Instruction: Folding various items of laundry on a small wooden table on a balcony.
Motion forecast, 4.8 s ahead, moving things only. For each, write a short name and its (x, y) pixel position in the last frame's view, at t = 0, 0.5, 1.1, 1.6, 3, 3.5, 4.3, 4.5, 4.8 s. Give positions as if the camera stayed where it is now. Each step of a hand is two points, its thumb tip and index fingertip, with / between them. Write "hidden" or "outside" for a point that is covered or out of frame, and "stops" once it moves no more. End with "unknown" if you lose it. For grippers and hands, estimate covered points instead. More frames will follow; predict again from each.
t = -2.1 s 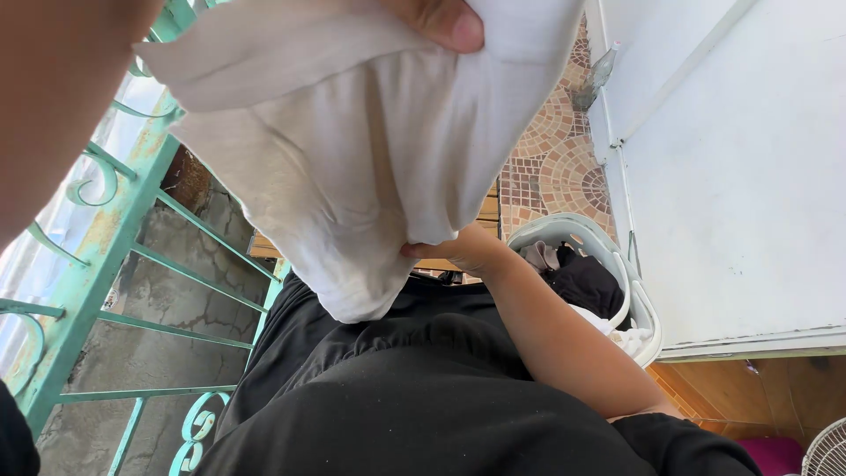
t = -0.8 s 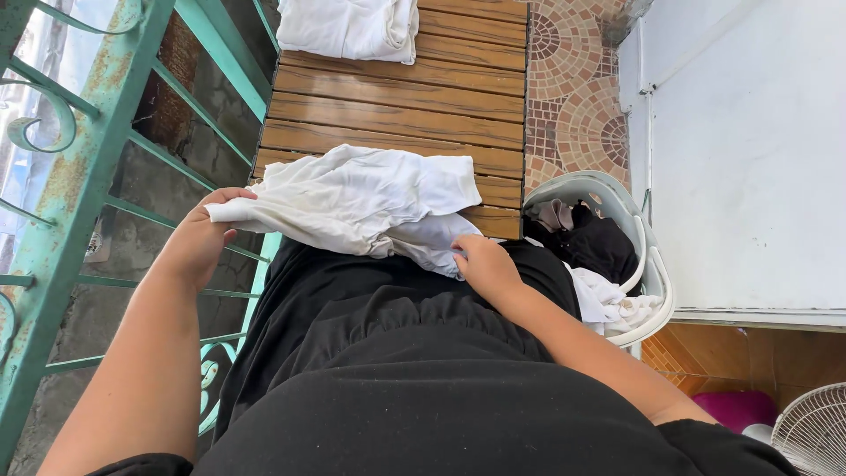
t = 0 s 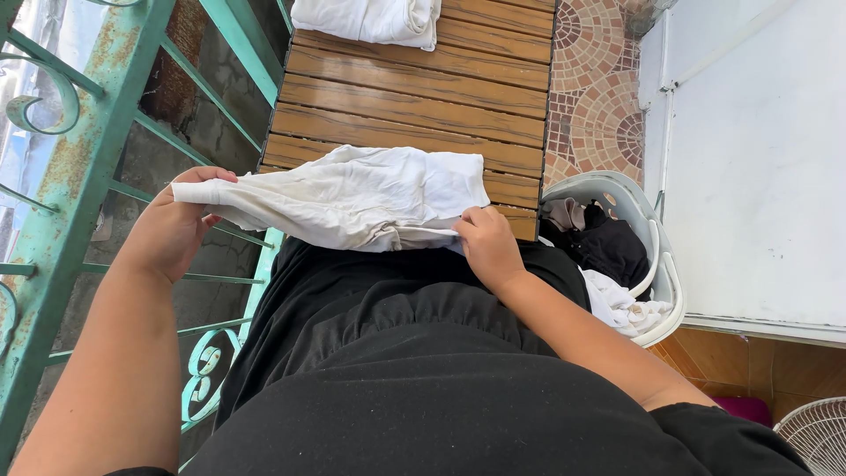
off-white garment with wide hem: (350, 198) (342, 198) (374, 172) (428, 196) (422, 175) (433, 172) (464, 174) (472, 180) (476, 182)
left hand: (215, 180)/(230, 179) (196, 172)/(215, 171) (196, 90)/(201, 71) (320, 148)/(281, 134) (433, 194)/(402, 149) (401, 179)/(372, 152) (497, 229)/(498, 196) (467, 205)/(481, 188) (462, 145)/(458, 110)
right hand: (460, 239)/(458, 233) (476, 215)/(470, 207) (596, 198)/(589, 194) (563, 161)/(567, 164) (488, 165)/(488, 159) (436, 207)/(437, 172) (498, 178)/(496, 177) (484, 193)/(481, 187) (500, 191)/(503, 183)

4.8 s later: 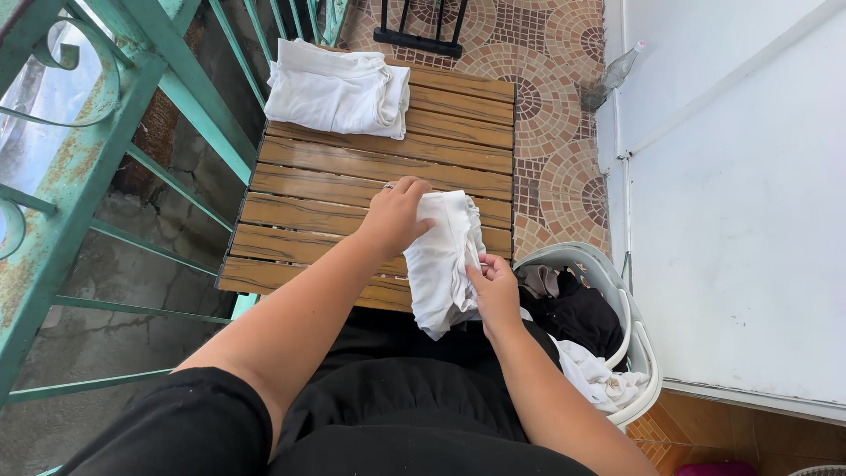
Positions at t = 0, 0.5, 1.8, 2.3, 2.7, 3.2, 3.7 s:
off-white garment with wide hem: (444, 259) (455, 277) (350, 84) (322, 53) stops
bright white tank top: (582, 369) (582, 369) (582, 369) (535, 344) (559, 325) (666, 275) (536, 149)
left hand: (429, 224)/(424, 190) (445, 244)/(449, 228) (389, 101)/(380, 76) (451, 247)/(449, 209) (465, 267)/(465, 234) (585, 297)/(599, 208) outside
right hand: (468, 267)/(472, 258) (457, 253)/(499, 202) (408, 142)/(410, 132) (538, 341)/(564, 329) (602, 318)/(600, 318) (812, 255)/(776, 230) (844, 76)/(781, 103)

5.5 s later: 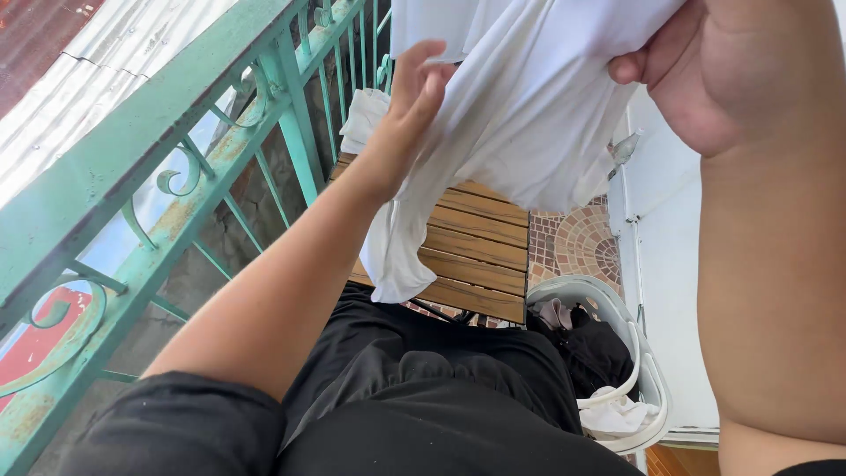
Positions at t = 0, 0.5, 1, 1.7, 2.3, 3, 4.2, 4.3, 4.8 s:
bright white tank top: (516, 112) (589, 170) (566, 155) (502, 98) (418, 237) (418, 246) (424, 259) (420, 254) (421, 224)
left hand: (449, 93)/(451, 52) (367, 224)/(354, 209) (316, 82)/(333, 80) (187, 92)/(198, 74) (228, 305)/(241, 293) (196, 306)/(201, 299) (336, 200)/(315, 201) (326, 202)/(310, 209) (281, 202)/(280, 199)

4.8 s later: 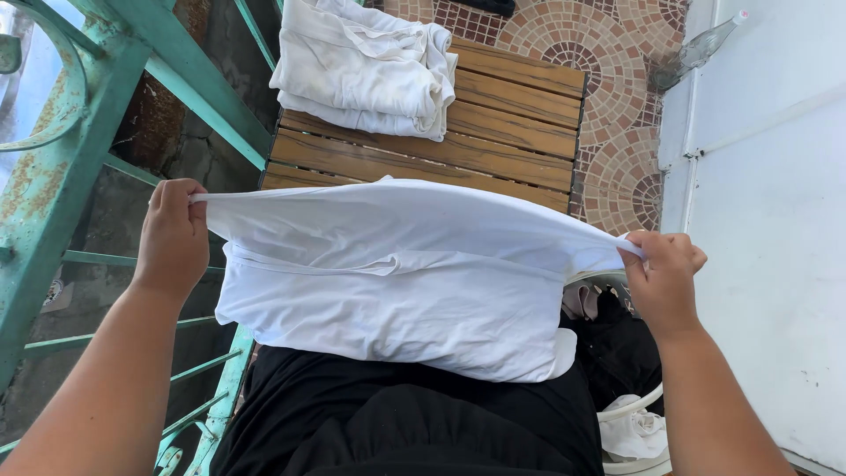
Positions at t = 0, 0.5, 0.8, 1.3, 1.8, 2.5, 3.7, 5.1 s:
bright white tank top: (403, 275) (402, 302) (401, 298) (402, 297) (400, 292) (391, 286) (350, 302) (268, 311)
left hand: (202, 201)/(200, 194) (238, 287)/(226, 262) (398, 319)/(400, 279) (410, 321)/(412, 277) (450, 261)/(460, 254) (424, 301)/(405, 244) (374, 296)/(375, 255) (254, 294)/(255, 253)
right hand: (618, 252)/(621, 247) (582, 304)/(570, 304) (535, 314)/(532, 315) (576, 304)/(564, 302) (543, 293)/(552, 278) (512, 292)/(532, 294) (445, 282)/(452, 277) (322, 286)/(339, 268)

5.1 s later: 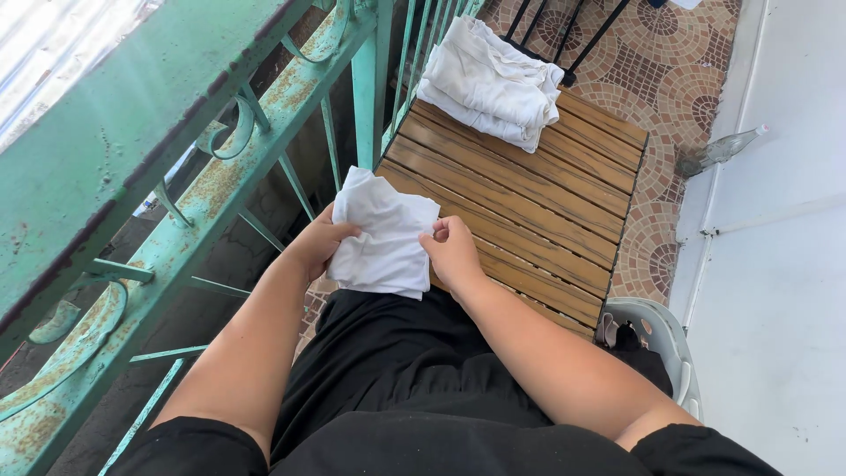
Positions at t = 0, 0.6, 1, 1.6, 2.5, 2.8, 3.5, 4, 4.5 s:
bright white tank top: (383, 238) (370, 225) (320, 227) (363, 175) (437, 153) (436, 145) (431, 140) stops
thin cream-white stained shirt: (672, 437) (672, 437) (672, 437) (672, 437) (672, 437) (672, 437) (602, 446) outside (740, 317)
left hand: (361, 229)/(362, 201) (366, 227)/(359, 214) (306, 226)/(318, 212) (336, 157)/(346, 145) (462, 168)/(437, 123) (469, 163)/(450, 121) (517, 296)/(518, 260) (657, 364)/(669, 337) (558, 285)/(560, 249)
right hand: (413, 239)/(425, 231) (378, 233)/(382, 213) (380, 309)/(358, 287) (544, 302)/(530, 296) (528, 295)/(516, 289) (600, 351)/(600, 344) (639, 456)/(637, 457) outside outside

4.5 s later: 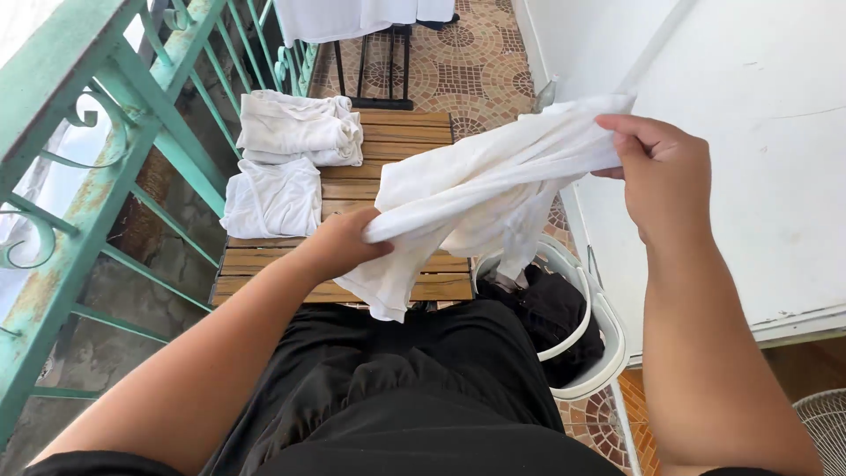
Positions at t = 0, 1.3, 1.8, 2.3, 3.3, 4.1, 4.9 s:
thin cream-white stained shirt: (469, 198) (337, 265) (308, 222) (336, 229) (338, 263) (333, 275) (345, 274)
left hand: (391, 248)/(385, 222) (104, 274)/(131, 252) (25, 151)/(41, 133) (147, 135)/(151, 119) (211, 317)/(209, 287) (199, 364)/(192, 356) (183, 360)/(173, 351)
right hand: (615, 128)/(603, 115) (637, 270)/(618, 260) (656, 151)/(641, 144) (541, 166)/(538, 159) (488, 288)/(478, 280) (446, 350)/(446, 348) (518, 277)/(496, 285)

